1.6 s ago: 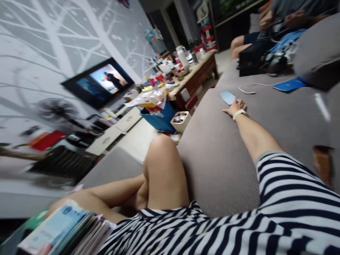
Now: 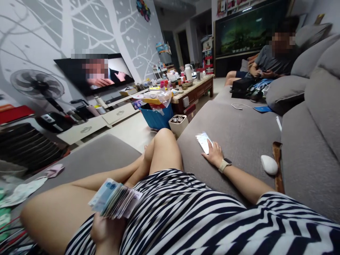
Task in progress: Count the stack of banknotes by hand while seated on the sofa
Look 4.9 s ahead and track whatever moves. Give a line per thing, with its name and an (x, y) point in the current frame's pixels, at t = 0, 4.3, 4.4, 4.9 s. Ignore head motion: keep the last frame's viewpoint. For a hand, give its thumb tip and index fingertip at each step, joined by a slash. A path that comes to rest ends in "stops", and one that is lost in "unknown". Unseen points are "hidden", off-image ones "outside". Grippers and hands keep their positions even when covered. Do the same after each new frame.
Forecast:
stack of banknotes: hidden (124, 198) (128, 195) (132, 196)
smartphone with lit screen: (205, 142) (231, 110) stops
right hand: (203, 153)/(209, 139) (130, 172)/(134, 180) (131, 172)/(136, 179) (131, 179)/(140, 178)

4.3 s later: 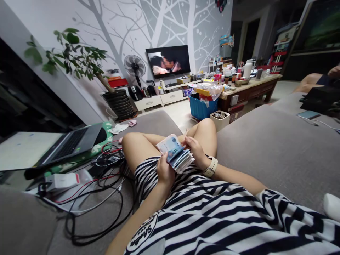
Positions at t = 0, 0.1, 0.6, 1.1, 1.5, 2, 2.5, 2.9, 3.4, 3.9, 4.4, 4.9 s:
right hand: (185, 138)/(183, 145) (185, 137)/(184, 145) (183, 143)/(186, 146) stops

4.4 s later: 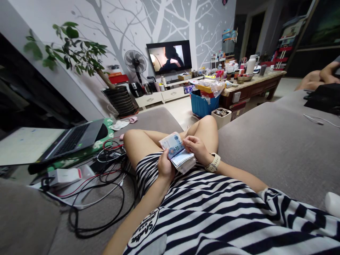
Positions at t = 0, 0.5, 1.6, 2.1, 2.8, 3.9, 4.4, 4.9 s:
stack of banknotes: (178, 152) (178, 152) (177, 152) (177, 151) (178, 152) (174, 98) (191, 84) (188, 96)
left hand: (169, 148)/(173, 145) (174, 148)/(176, 148) (168, 148)/(172, 145) (171, 147)/(173, 146) (168, 148)/(172, 146) (166, 92)/(169, 96) unknown
right hand: (184, 140)/(185, 146) (182, 141)/(187, 144) (182, 141)/(184, 143) (181, 141)/(186, 142) (182, 141)/(185, 144) (176, 89)/(179, 92) (193, 81)/(195, 83) (190, 93)/(191, 93)

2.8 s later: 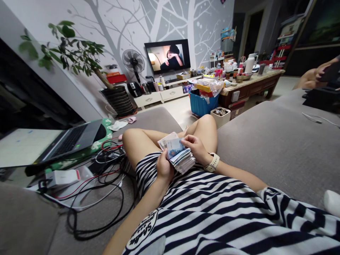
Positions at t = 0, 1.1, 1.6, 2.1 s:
stack of banknotes: (177, 152) (173, 98) (189, 84) (187, 95)
left hand: (167, 148)/(171, 147) (165, 92)/(168, 96) unknown
right hand: (181, 141)/(184, 144) (174, 88)/(178, 92) (192, 81)/(194, 83) (189, 93)/(189, 92)

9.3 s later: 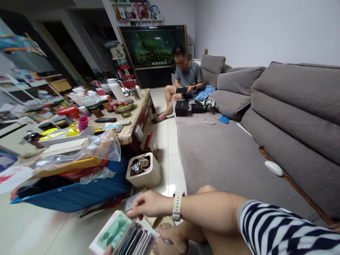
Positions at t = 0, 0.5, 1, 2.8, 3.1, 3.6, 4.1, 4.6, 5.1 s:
stack of banknotes: (123, 237) (127, 239) (131, 245) (127, 253) (123, 249) (128, 248) outside (129, 249) (131, 251)
right hand: (125, 218)/(135, 217) (127, 225)/(137, 218) (132, 222)/(138, 222) outside (127, 210)/(136, 212) (124, 225)/(135, 220) (118, 240)/(128, 245) (121, 231)/(134, 223) (124, 240)/(135, 229)

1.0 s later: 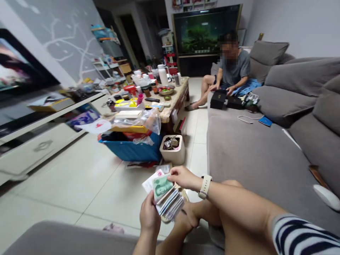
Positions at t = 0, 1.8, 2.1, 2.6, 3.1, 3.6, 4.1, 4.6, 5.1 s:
stack of banknotes: (164, 194) (161, 198) (160, 194) (163, 195) (157, 196) (164, 195) (165, 198) (168, 195) (165, 197)
left hand: (157, 190)/(161, 188) (146, 194)/(152, 192) (151, 192)/(155, 190) (155, 190)/(160, 187) (144, 193)/(151, 191) (154, 192)/(158, 188) (152, 194)/(159, 191) (155, 195)/(162, 192) (153, 196)/(158, 197)
right hand: (166, 179)/(171, 181) (149, 189)/(141, 191) (166, 168)/(171, 173) (163, 178)/(170, 179) (161, 185)/(166, 192) (162, 181)/(169, 180) (162, 188)/(169, 185) (164, 185)/(171, 182) (162, 185)/(169, 185)

